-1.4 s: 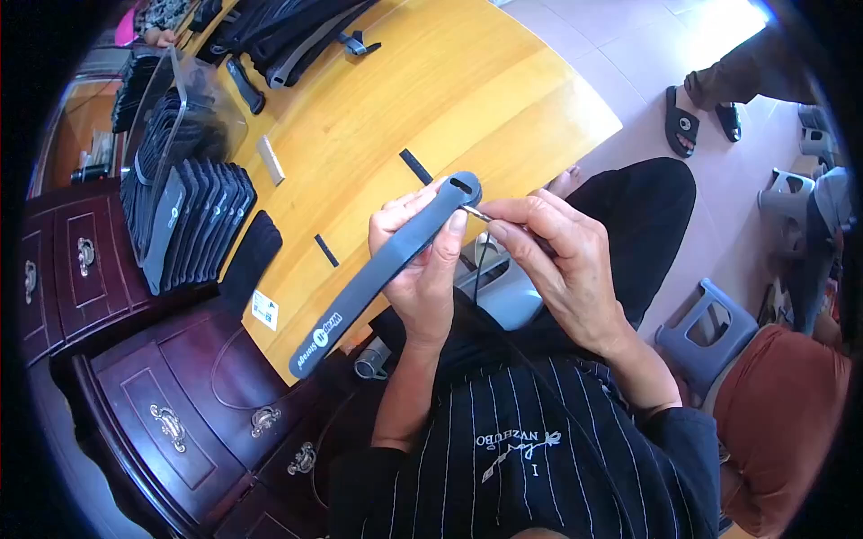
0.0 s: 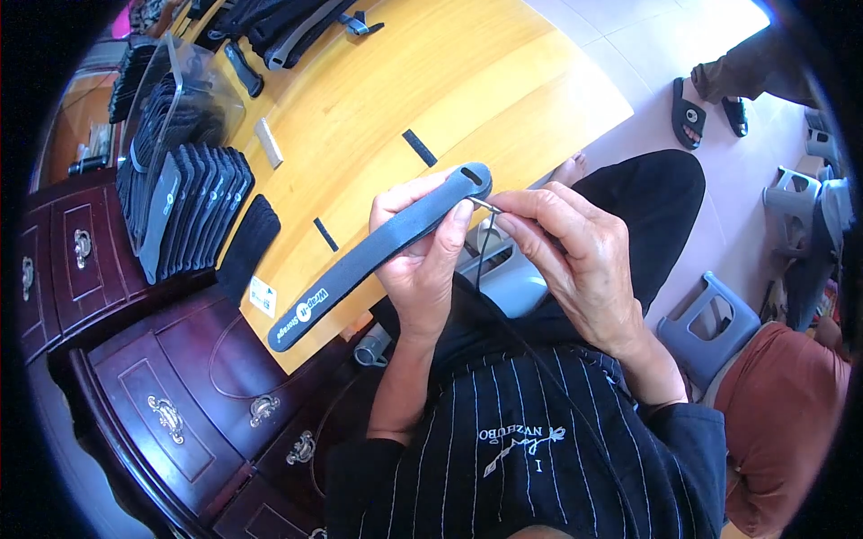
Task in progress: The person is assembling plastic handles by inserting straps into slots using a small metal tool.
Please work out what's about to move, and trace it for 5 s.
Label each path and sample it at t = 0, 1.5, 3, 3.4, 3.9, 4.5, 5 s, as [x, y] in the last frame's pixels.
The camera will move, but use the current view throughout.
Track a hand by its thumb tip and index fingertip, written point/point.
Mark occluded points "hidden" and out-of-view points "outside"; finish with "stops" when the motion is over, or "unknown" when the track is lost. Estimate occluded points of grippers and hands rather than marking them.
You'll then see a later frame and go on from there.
stack of gray logo straps: [375, 251] [444, 301] [378, 174] [437, 145] [339, 220] [344, 227] [273, 263]
small metal pick tool: [499, 212] [486, 209] [593, 198] [504, 201] outside [404, 35] [476, 127]
gray slotted logo strap: hidden hidden [371, 163] [428, 121] outside [437, 14] [421, 20]
left hand: [462, 205]/[432, 183] [476, 206]/[441, 190] [433, 231]/[446, 218] [431, 221]/[489, 256] [338, 302]/[402, 321] [347, 290]/[418, 272] [344, 260]/[348, 208]
right hand: [506, 224]/[504, 203] [503, 214]/[486, 220] [538, 269]/[528, 154] [457, 226]/[439, 189] outside [400, 57]/[419, 31] [480, 145]/[491, 141]

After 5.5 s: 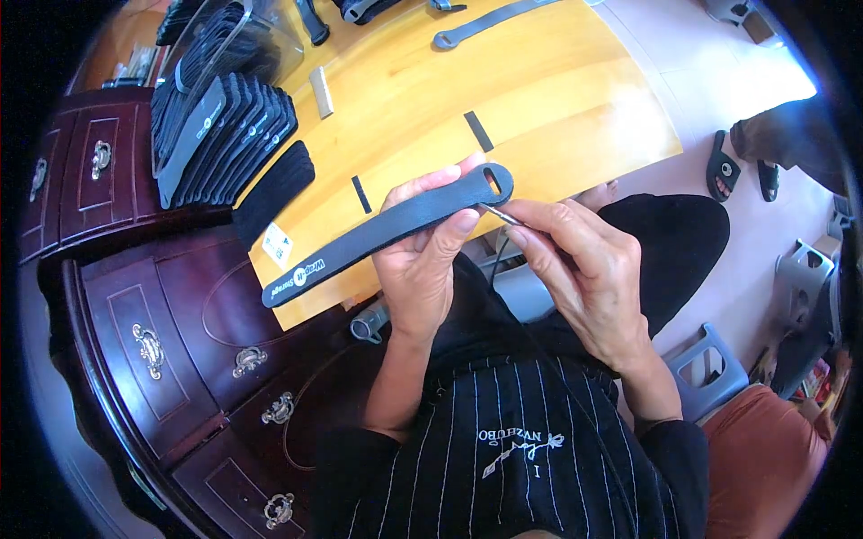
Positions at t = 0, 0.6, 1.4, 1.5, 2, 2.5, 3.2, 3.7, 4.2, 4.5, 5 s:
stack of gray logo straps: [384, 229] [389, 253] [419, 287] [419, 290] [465, 300] [395, 252] [364, 245] [394, 201] [369, 245] [402, 257] [371, 169]
small metal pick tool: [510, 220] [503, 211] [477, 204] [479, 200] [508, 188] [528, 197] [519, 259] [537, 264] [474, 252] [496, 250] [540, 246]
gray slotted logo strap: hidden hidden hidden hidden hidden hidden hidden hidden [367, 247] [393, 249] [366, 158]
left hand: [471, 214]/[446, 171] [469, 206]/[438, 175] [466, 205]/[434, 193] [464, 207]/[434, 194] [502, 214]/[476, 203] [479, 223]/[459, 192] [459, 277]/[444, 237] [518, 272]/[509, 229] [477, 284]/[468, 254] [453, 331]/[464, 316] [388, 250]/[423, 251]
right hand: [519, 236]/[516, 209] [516, 228]/[504, 203] [498, 213]/[468, 208] [487, 213]/[467, 197] [507, 202]/[512, 176] [539, 219]/[526, 172] [527, 263]/[513, 231] [550, 279]/[549, 252] [501, 265]/[498, 243] [454, 248]/[458, 235] [502, 331]/[482, 226]

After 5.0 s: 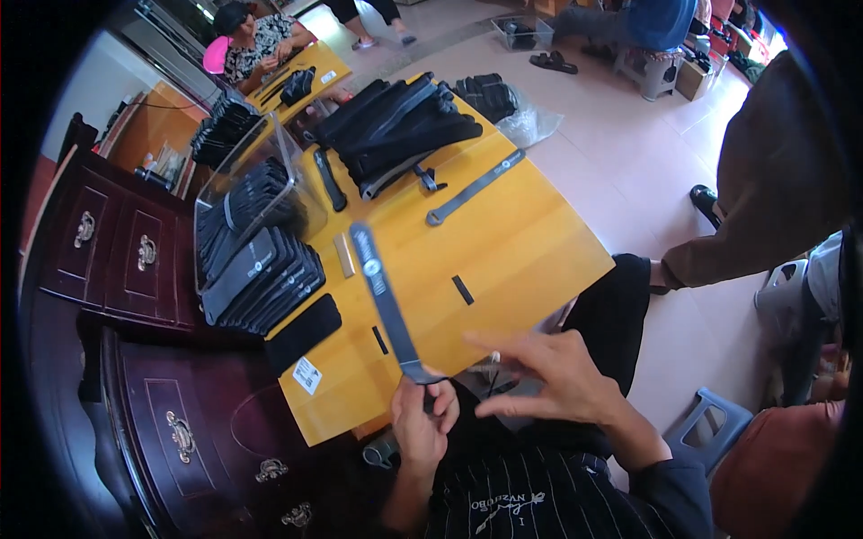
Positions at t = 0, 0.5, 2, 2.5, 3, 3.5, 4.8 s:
stack of gray logo straps: [394, 321] [458, 309] [372, 352] [377, 360] [411, 403] [430, 401] [381, 353]
small metal pick tool: [506, 361] [463, 342] [459, 343] [457, 339] [448, 337] [446, 327] [462, 331]
gray slotted logo strap: [391, 314] [462, 290] [501, 219] stops
left hand: [408, 377]/[432, 377] [441, 364]/[468, 386] [426, 337]/[414, 316] [431, 338]/[417, 317] [437, 345]/[409, 330] [443, 335]/[417, 328] [466, 361]/[461, 344]
right hand: [490, 419]/[469, 354] [457, 353]/[459, 347] [465, 352]/[464, 338] [466, 347]/[461, 332] [457, 350]/[454, 336] [452, 339]/[451, 334] [485, 338]/[471, 321]

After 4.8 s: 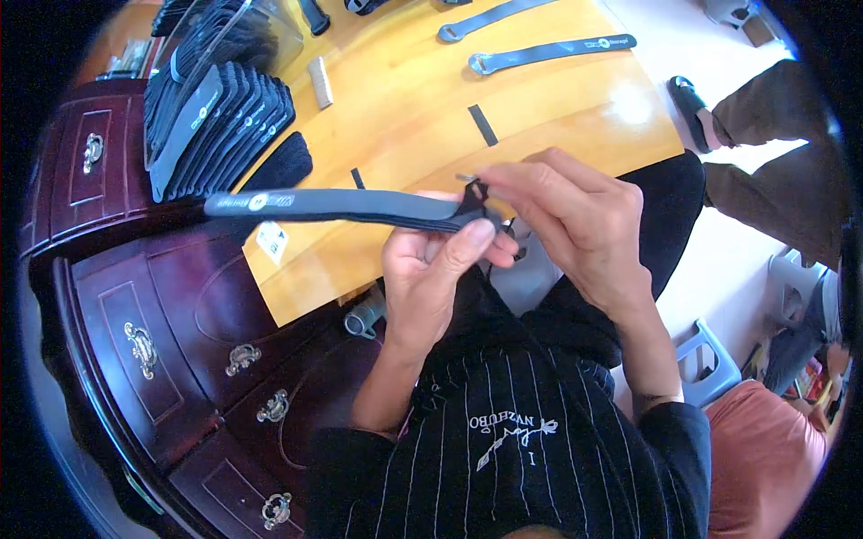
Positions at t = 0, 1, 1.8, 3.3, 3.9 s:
stack of gray logo straps: [353, 209] [540, 227] [368, 148] [349, 189] [345, 253]
small metal pick tool: [480, 183] [747, 90] [569, 100] hidden [478, 240]
gray slotted logo strap: [353, 202] [689, 98] [618, 86] [568, 73] [574, 69]
left hand: [481, 228]/[474, 202] [473, 291]/[481, 336] [376, 226]/[441, 218] [384, 240]/[421, 195] [427, 226]/[408, 195]
right hand: [513, 199]/[497, 170] [728, 84]/[720, 80] [570, 110]/[583, 102] [572, 61]/[605, 33] [485, 257]/[478, 228]

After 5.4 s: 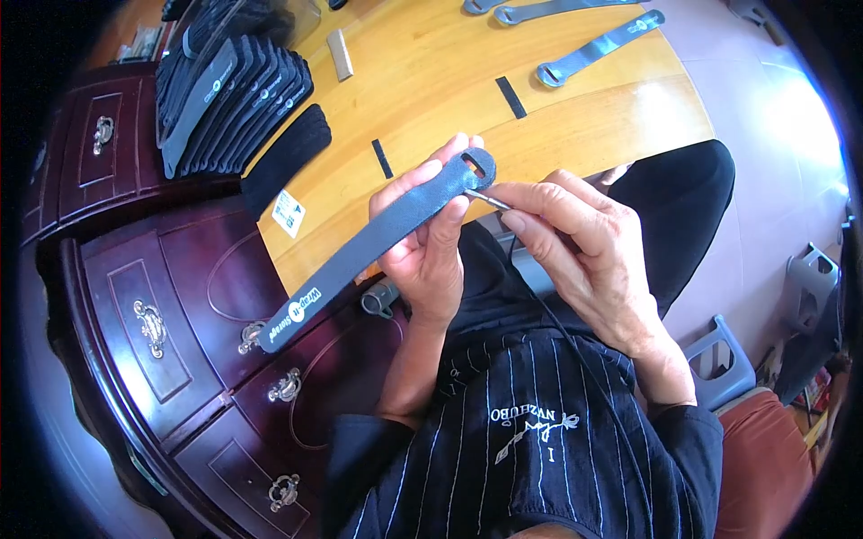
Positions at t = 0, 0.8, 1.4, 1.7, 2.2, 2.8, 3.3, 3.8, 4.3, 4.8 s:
stack of gray logo straps: [374, 243] [439, 296] [413, 293] [358, 227] [402, 186] [423, 212] [450, 134] [552, 129] [489, 170] [422, 143]
small metal pick tool: [503, 206] [470, 172] [510, 177] [506, 201] [577, 241] [547, 237] [575, 252] [574, 199] [791, 152] [632, 106]
gray slotted logo strap: hidden hidden hidden hidden hidden [426, 214] [454, 121] [560, 101] [799, 111] [662, 89]
left hand: [458, 197]/[425, 164] [463, 183]/[433, 176] [487, 207]/[454, 182] [465, 225]/[450, 188] [554, 246]/[521, 183] [534, 272]/[522, 228] [487, 213]/[509, 210] [516, 188]/[563, 240] [456, 226]/[516, 265] [424, 206]/[482, 205]
right hand: [516, 225]/[503, 192] [499, 199]/[487, 175] [519, 182]/[509, 145] [521, 217]/[515, 192] [595, 266]/[588, 227] [570, 254]/[566, 221] [596, 281]/[598, 228] [578, 211]/[578, 180] [777, 121]/[785, 124] [634, 119]/[639, 101]

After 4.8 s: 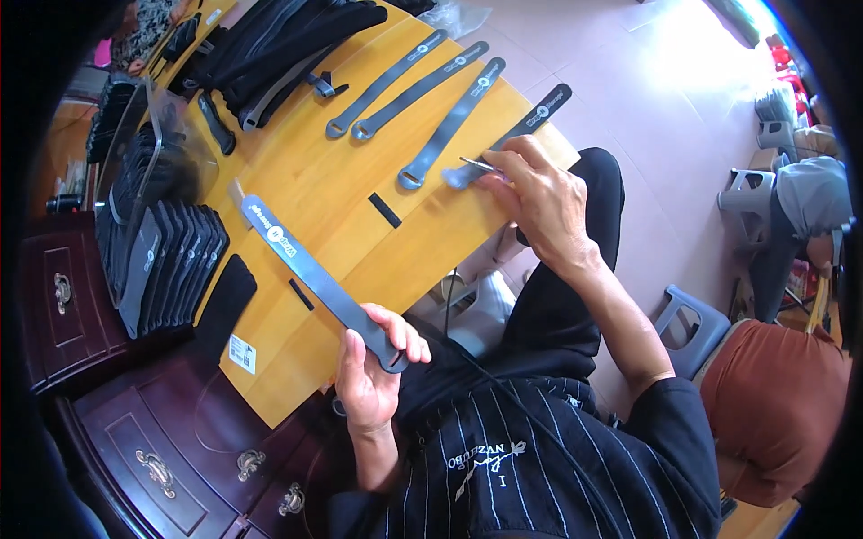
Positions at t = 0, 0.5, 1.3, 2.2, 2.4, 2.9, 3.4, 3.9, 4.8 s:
stack of gray logo straps: [321, 284] [306, 335] [302, 357] [372, 407] [369, 402] [370, 393] [377, 396] [320, 416] [331, 349]
small metal pick tool: [489, 168] [454, 243] [393, 324] [360, 317] [358, 309] [355, 301] [352, 303] [373, 310] [409, 347]
gray slotted logo strap: [512, 137] [495, 151] stops
left hand: [339, 335]/[383, 317] [350, 331]/[346, 294] [357, 331]/[326, 308] [360, 321]/[331, 336] [357, 321]/[328, 333] [358, 316]/[327, 326] [358, 318]/[330, 330] [361, 344]/[324, 345] [406, 351]/[411, 327]
right hand: [495, 179]/[495, 160] [466, 260]/[469, 245] [404, 336]/[389, 313] [370, 326]/[361, 320] [370, 315]/[363, 310] [362, 306]/[360, 296] [362, 314]/[356, 298] [379, 306]/[351, 291] [434, 349]/[409, 332]

